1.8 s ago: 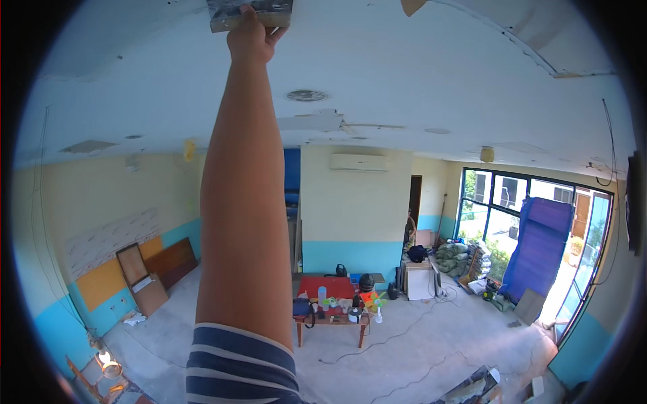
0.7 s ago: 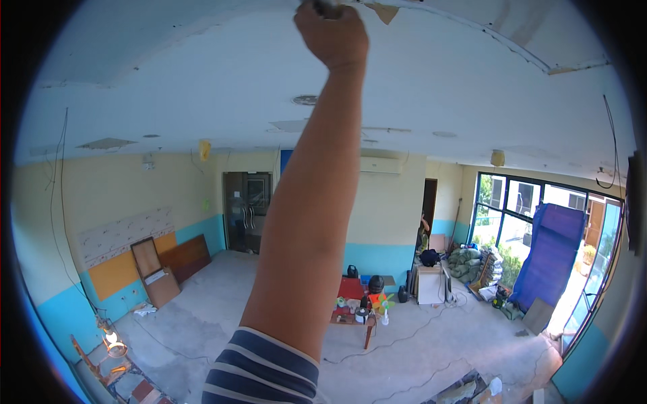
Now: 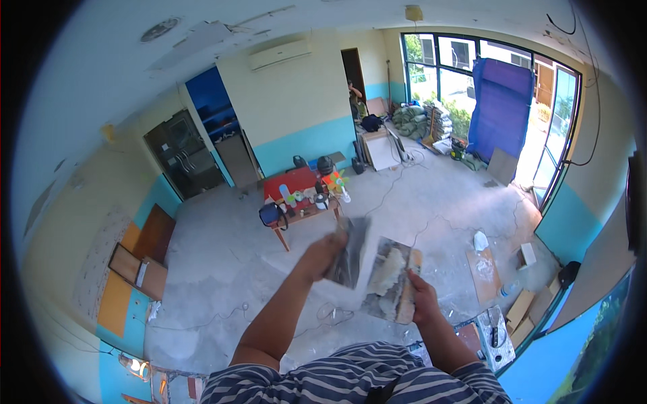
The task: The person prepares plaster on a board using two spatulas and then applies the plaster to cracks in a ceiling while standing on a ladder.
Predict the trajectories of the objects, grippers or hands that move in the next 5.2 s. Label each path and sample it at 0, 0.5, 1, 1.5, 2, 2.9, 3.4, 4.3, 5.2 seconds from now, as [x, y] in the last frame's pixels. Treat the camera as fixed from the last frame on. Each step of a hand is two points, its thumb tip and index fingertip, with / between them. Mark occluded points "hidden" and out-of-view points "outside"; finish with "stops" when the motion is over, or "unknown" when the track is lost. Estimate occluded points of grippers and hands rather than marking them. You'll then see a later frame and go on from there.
small metal spatula with wooden handle: [348, 251] [341, 289] [390, 275] [360, 271] [371, 289] [387, 233] hidden hidden hidden
wide spatula loaded with plaster: [391, 280] [395, 278] [419, 261] [417, 275] [436, 290] [438, 272] [458, 249] [476, 253] [465, 261]
left hand: [340, 236]/[344, 236] [343, 276]/[333, 272] [379, 296]/[381, 281] [354, 257]/[354, 255] [372, 282]/[363, 276] [379, 235]/[356, 218] unknown
right hand: [413, 271]/[396, 269] [415, 268]/[399, 269] [435, 255]/[421, 252] [435, 264]/[421, 267] [454, 287]/[446, 284] [456, 275]/[451, 261] [467, 273]/[464, 265] [477, 283]/[480, 271] [481, 280]/[475, 271]

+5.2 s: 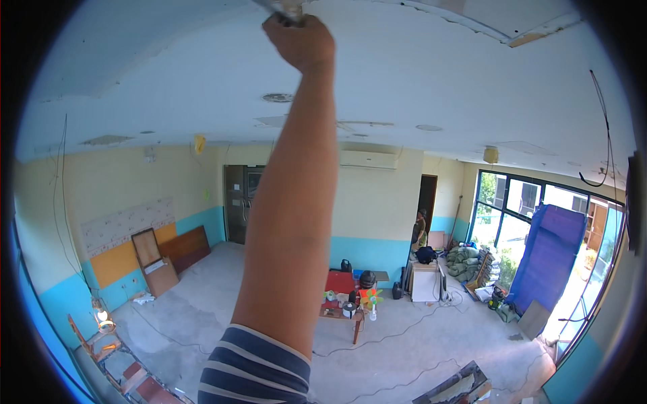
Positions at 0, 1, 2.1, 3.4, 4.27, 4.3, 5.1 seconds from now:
small metal spatula with wooden handle: [280, 9] [364, 372] [385, 358] [337, 27] [306, 42] [306, 43] [362, 28]
wide spatula loaded with plaster: [454, 387] [394, 379] [414, 374] [464, 395] [445, 395] [447, 394] [452, 397]
left hand: [303, 17]/[279, 16] [374, 360]/[368, 358] [377, 356]/[368, 337] [333, 24]/[335, 32] [304, 38]/[308, 44] [302, 40]/[306, 45] [350, 40]/[334, 29]
right hand: outside/[460, 398] [416, 374]/[401, 372] [422, 382]/[424, 372] outside outside outside outside

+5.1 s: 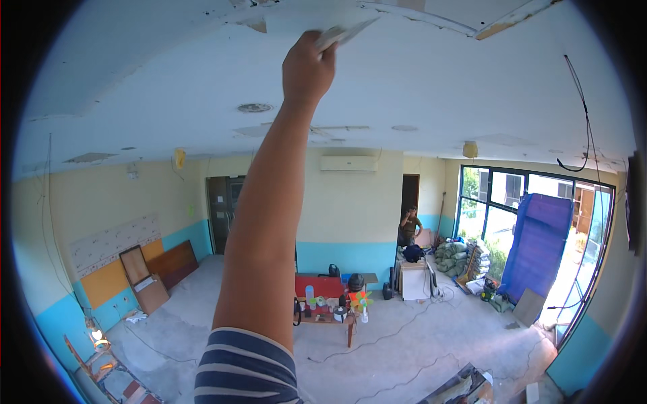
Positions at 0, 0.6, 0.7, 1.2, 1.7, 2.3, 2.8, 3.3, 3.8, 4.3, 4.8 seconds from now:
small metal spatula with wooden handle: [344, 33] [232, 13] [200, 21] [262, 186] [357, 365] [366, 359] [357, 373] [398, 373] [413, 293] [387, 68] [384, 37]
wide spatula loaded with plaster: [458, 388] [452, 387] [451, 387] [419, 386] [379, 385] [414, 381] [431, 378] [438, 379] [443, 380] [455, 386] [484, 391]
left hand: [332, 45]/[316, 35] [230, 18]/[204, 21] [201, 26]/[175, 34] [247, 180]/[235, 181] [364, 350]/[358, 351] [362, 372]/[358, 363] [355, 375]/[352, 366] [393, 373]/[388, 363] [409, 298]/[401, 287] [384, 73]/[371, 66] [381, 41]/[372, 42]
right hand: outside/[458, 402] [457, 403]/[456, 399] [456, 403]/[455, 398] [438, 384]/[429, 378] [399, 377]/[386, 376] [431, 381]/[425, 377] [442, 382]/[443, 375] [438, 387]/[442, 378] [447, 389]/[453, 382] [461, 399]/[469, 392] outside/[493, 403]

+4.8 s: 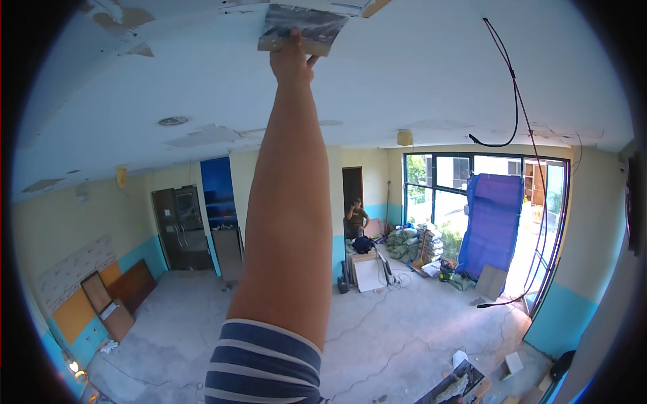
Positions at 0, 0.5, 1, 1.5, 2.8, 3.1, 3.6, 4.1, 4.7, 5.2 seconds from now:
small metal spatula with wooden handle: [301, 29] [302, 15] [186, 52] [342, 356] [316, 302] [258, 164] [294, 50] [314, 34] [277, 9] [222, 112]
wide spatula loaded with plaster: [452, 386] [446, 378] [429, 384] [363, 377] [377, 364] [384, 367] [423, 377] [458, 386] [441, 378] [418, 381]
left hand: [296, 33]/[289, 36] [298, 28]/[276, 25] [198, 55]/[171, 65] [343, 338]/[334, 336] [314, 306]/[293, 291] [257, 171]/[244, 157] [293, 51]/[276, 45] [315, 33]/[300, 38] [280, 17]/[258, 18] [214, 112]/[199, 119]
right hand: [458, 403]/[465, 395] [453, 394]/[459, 385] [442, 388]/[442, 381] [384, 366]/[369, 365] [382, 371]/[386, 361] [392, 373]/[398, 364] [431, 387]/[440, 383] [463, 402]/[468, 399] [449, 393]/[457, 389] [435, 381]/[432, 375]

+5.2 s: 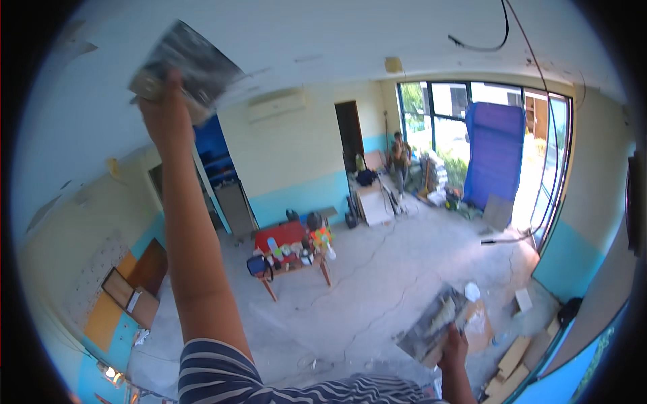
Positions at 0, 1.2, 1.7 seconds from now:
small metal spatula with wooden handle: [188, 71] [294, 299] [327, 297]
wide spatula loaded with plaster: [436, 325] [365, 291] [373, 296]
left hand: [178, 73]/[165, 85] [290, 300]/[279, 286] [321, 299]/[309, 284]
right hand: [452, 326]/[448, 319] [375, 298]/[377, 284] [372, 307]/[375, 293]

